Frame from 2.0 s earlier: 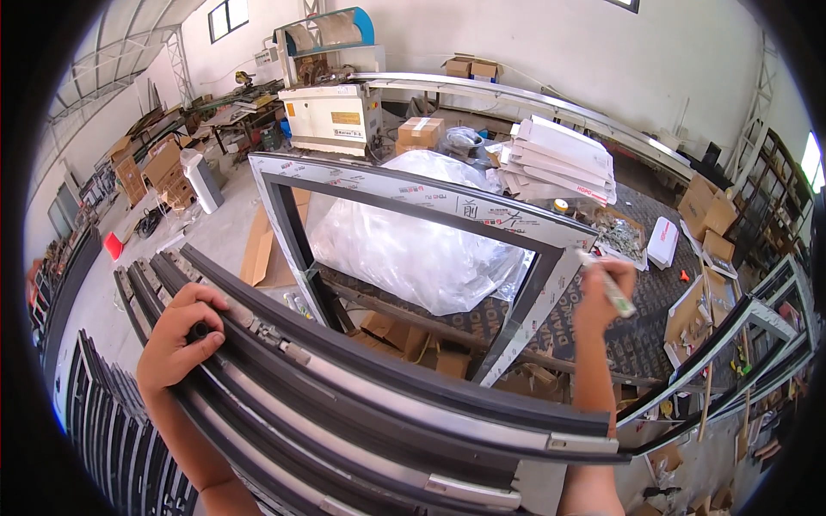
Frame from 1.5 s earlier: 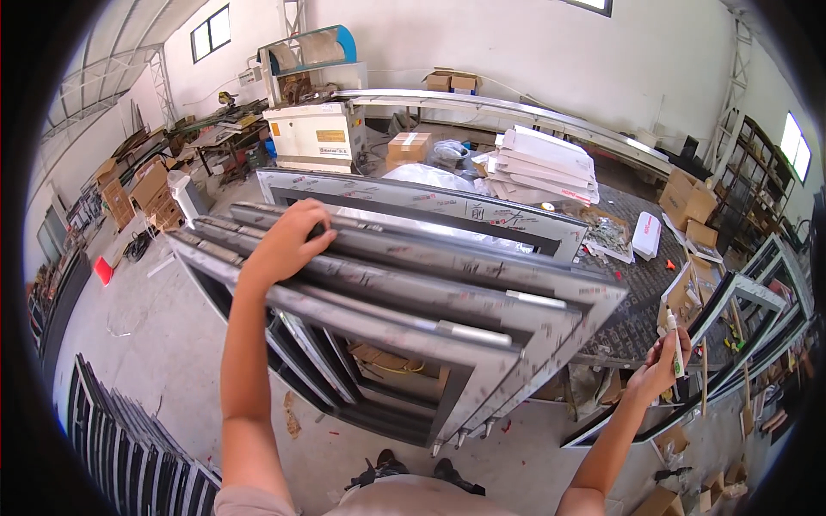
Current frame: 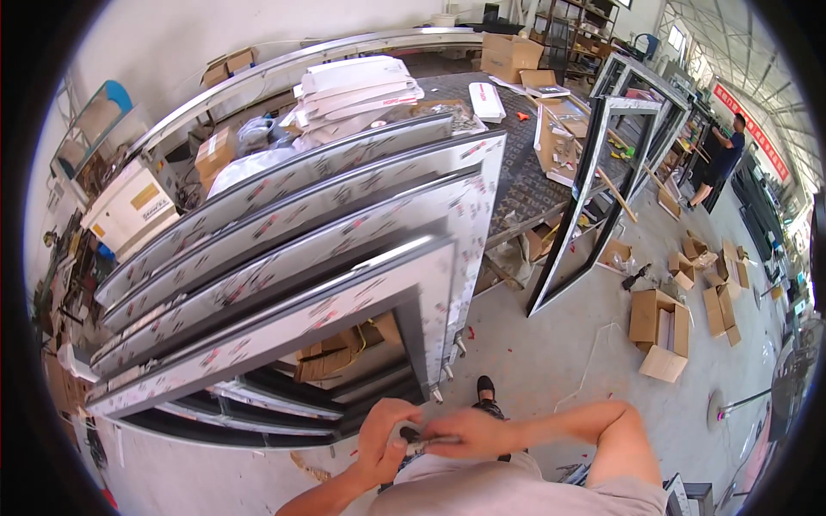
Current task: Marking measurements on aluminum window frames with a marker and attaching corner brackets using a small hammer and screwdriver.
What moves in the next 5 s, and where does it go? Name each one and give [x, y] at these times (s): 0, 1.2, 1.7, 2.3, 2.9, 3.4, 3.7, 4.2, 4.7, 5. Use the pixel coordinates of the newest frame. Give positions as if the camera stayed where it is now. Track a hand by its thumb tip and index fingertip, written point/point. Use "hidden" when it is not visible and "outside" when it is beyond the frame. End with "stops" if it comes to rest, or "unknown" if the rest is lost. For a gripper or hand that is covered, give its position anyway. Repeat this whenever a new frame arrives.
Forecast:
white marker pen: [434, 439] [465, 184] stops
black marker cap: [409, 433] hidden hidden [458, 175] stops
shallow cardboard box with open lid: [558, 142] [558, 142] [558, 142] [546, 145] [519, 156] stops
taped aluminum window frame: [596, 200] [596, 200] [596, 200] [596, 200] [596, 200] [596, 200] [596, 200] [596, 200] [600, 152] [599, 157]
left hand: [399, 440]/[415, 411] [544, 270]/[538, 274] [544, 196]/[532, 197] [525, 184]/[518, 185] [489, 185]/[480, 192] [502, 175]/[495, 175] [528, 172]/[524, 170] [563, 123]/[563, 118] [619, 98]/[607, 94] [613, 99]/[596, 100]
right hand: [431, 453]/[427, 444] [537, 232]/[529, 235] [566, 247]/[562, 251] [568, 252]/[565, 261] [554, 251]/[552, 256] [550, 247]/[548, 251] [557, 243]/[555, 246] [585, 243]/[581, 246] [617, 268]/[614, 271] [632, 258]/[628, 262]

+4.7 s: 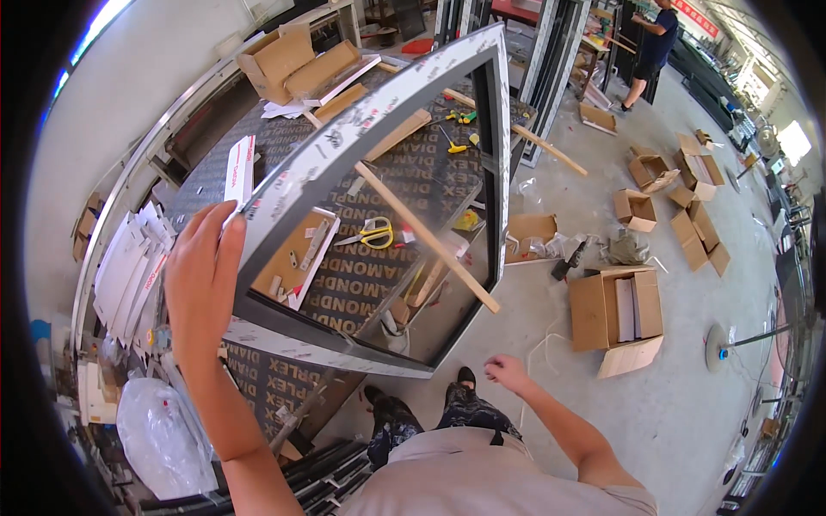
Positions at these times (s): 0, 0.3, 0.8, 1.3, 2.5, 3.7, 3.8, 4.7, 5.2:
taped aluminum window frame: [381, 213] [395, 224] [406, 289] [497, 326] [641, 235] [634, 230] [629, 217] [568, 188] [555, 168]
left hand: [232, 219]/[227, 207] [250, 200]/[233, 223] [337, 311]/[303, 329] outside [540, 335]/[550, 348] [529, 279]/[532, 296] [520, 273]/[525, 289] [526, 243]/[536, 267] [525, 222]/[536, 249]
right hand: [485, 370]/[483, 369] [507, 353]/[504, 354] [384, 413]/[375, 372] [434, 433]/[439, 397] [697, 335]/[693, 285] [726, 229]/[708, 213] [726, 201]/[708, 191] [613, 110]/[604, 119] [587, 104]/[576, 113]

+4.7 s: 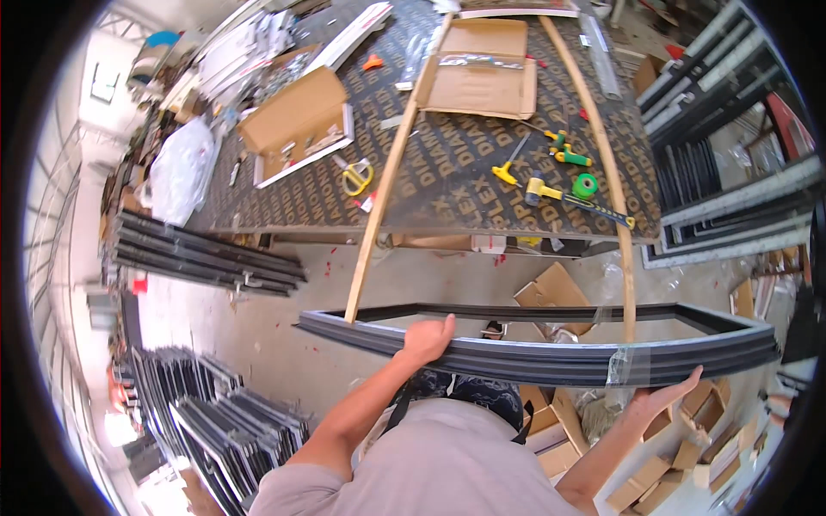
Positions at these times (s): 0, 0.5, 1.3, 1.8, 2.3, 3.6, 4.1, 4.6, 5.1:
taped aluminum window frame: [536, 346] [560, 308] [505, 283] [450, 283] [285, 287] [207, 204] [207, 204] [281, 221] [291, 212]
small silver hinge sleeve: [288, 145] [288, 145] [288, 145] [288, 145] [288, 145] [262, 199] [236, 223] [275, 252] [287, 260]
left hand: [450, 320]/[440, 341] [453, 309]/[443, 334] [508, 263]/[490, 280] [429, 287]/[432, 274] [287, 291]/[289, 281] [251, 210]/[259, 200] [239, 230]/[239, 219] [282, 259]/[289, 257] [290, 271]/[295, 269]
right hand: [701, 368]/[691, 353] [705, 315]/[691, 302] [694, 306]/[680, 303] [653, 307]/[664, 311] [337, 251]/[342, 242] [269, 201]/[275, 202] [257, 234]/[265, 227] [323, 252]/[329, 244] [322, 260]/[323, 251]

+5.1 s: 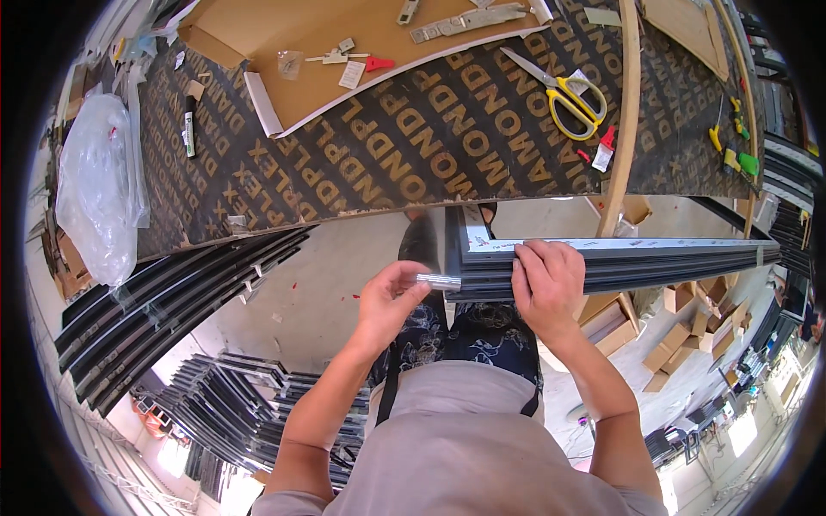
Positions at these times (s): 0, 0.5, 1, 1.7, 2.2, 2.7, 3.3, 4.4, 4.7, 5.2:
taped aluminum window frame: [607, 255] [609, 236] [625, 240] [640, 274] [599, 274] [556, 287] [515, 267] [583, 280] [580, 295] [580, 295]
small silver hinge sleeve: [439, 281] [453, 282] [457, 282] [479, 297] stops
yellow and black mallet: [738, 166] [738, 166] [738, 166] [738, 166] [729, 158] [585, 176] [430, 262] [587, 118] stops
metal corner hinge bracket: [467, 22] [467, 22] [467, 22] [467, 22] [467, 22] [467, 22] [467, 22] [467, 22] [453, 25] [440, 16]
left hand: [426, 286]/[426, 275] [431, 295]/[428, 282] [426, 309]/[428, 292] [446, 306]/[445, 294] [491, 292]/[486, 274] [494, 280]/[505, 273] [507, 277]/[511, 270] [470, 275]/[494, 274] [454, 279]/[491, 303] [356, 239]/[388, 221]
right hand: [520, 264]/[523, 249] [513, 269]/[516, 250] [511, 268]/[514, 251] [694, 159]/[696, 148] [733, 168]/[732, 158] [608, 202]/[582, 166] [439, 280]/[418, 259] [602, 126]/[583, 105] [509, 30]/[503, 20] [481, 30]/[479, 12]

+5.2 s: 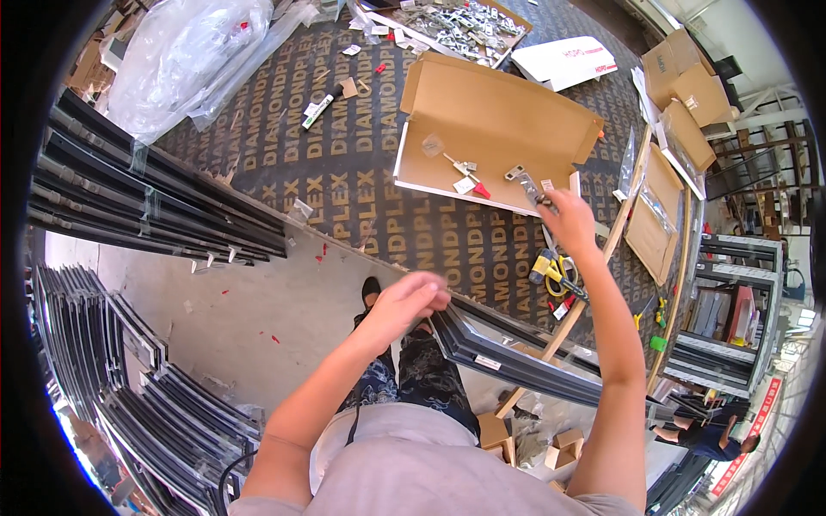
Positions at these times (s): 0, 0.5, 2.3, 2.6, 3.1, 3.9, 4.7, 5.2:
taped aluminum window frame: [532, 361] [532, 361] [585, 369] [578, 366] [575, 364] [580, 353] [565, 342] [576, 350]
metal corner hinge bracket: [530, 190] [477, 301] [434, 319] [436, 319] [447, 321] [452, 333] [461, 342] [475, 351]
left hand: [434, 284]/[445, 286] [470, 276]/[476, 268] [460, 296]/[451, 299] [462, 296]/[450, 298] [476, 301]/[464, 302] [477, 317]/[463, 315] [476, 344]/[479, 329] [493, 338]/[491, 330]
right hand: [543, 209]/[547, 198] [501, 290]/[497, 281] [483, 366]/[498, 349] [467, 373]/[487, 354] [465, 371]/[484, 353] [445, 370]/[498, 340] [446, 373]/[477, 352] [454, 376]/[483, 355]

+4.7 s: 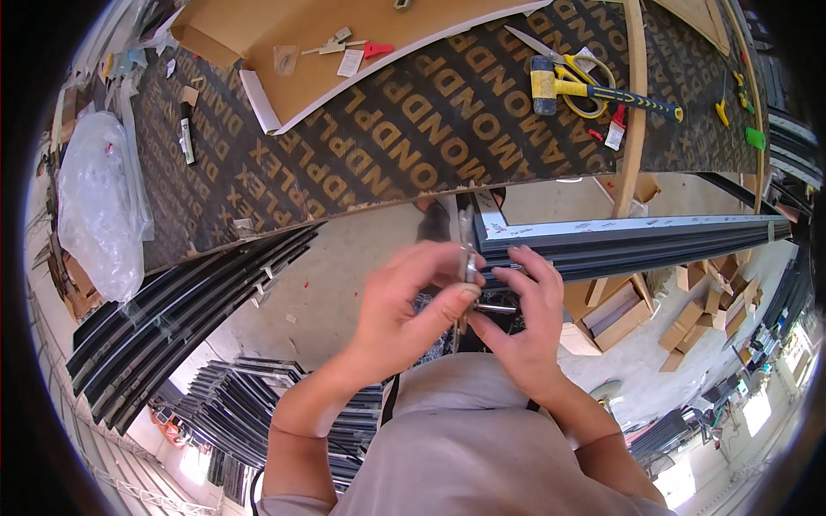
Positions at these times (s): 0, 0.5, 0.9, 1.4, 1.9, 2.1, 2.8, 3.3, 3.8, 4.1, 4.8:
taped aluminum window frame: [626, 236] [649, 243] [664, 250] [655, 255] [658, 257] [653, 253] [647, 245] [645, 242] [641, 246] [632, 247] [610, 249]
yellow and black mallet: [596, 93] [596, 93] [596, 93] [611, 140] [563, 333] [559, 325] [559, 332] [554, 315] [566, 275] [577, 276] [627, 320]
metal corner hinge bracket: [466, 277] [495, 276] [465, 268] [465, 259] [476, 248] [469, 255] [468, 244] [472, 236] [472, 230] [476, 228] [487, 226]
left hand: [472, 291]/[472, 259] [503, 259]/[503, 239] [466, 249]/[473, 234] [471, 233]/[470, 221] [477, 220]/[475, 212] [473, 229]/[472, 218] [474, 230]/[466, 211] [479, 209]/[477, 202] [478, 205]/[477, 201] [481, 207]/[479, 196] [491, 205]/[489, 198]
right hand: [475, 316]/[501, 274] [487, 314]/[513, 273] [633, 161]/[636, 147] [619, 160]/[624, 146] [566, 338]/[556, 322] [564, 332]/[544, 312] [556, 339]/[549, 321] [552, 323]/[546, 300] [575, 294]/[568, 266] [587, 290]/[583, 263] [628, 311]/[621, 296]

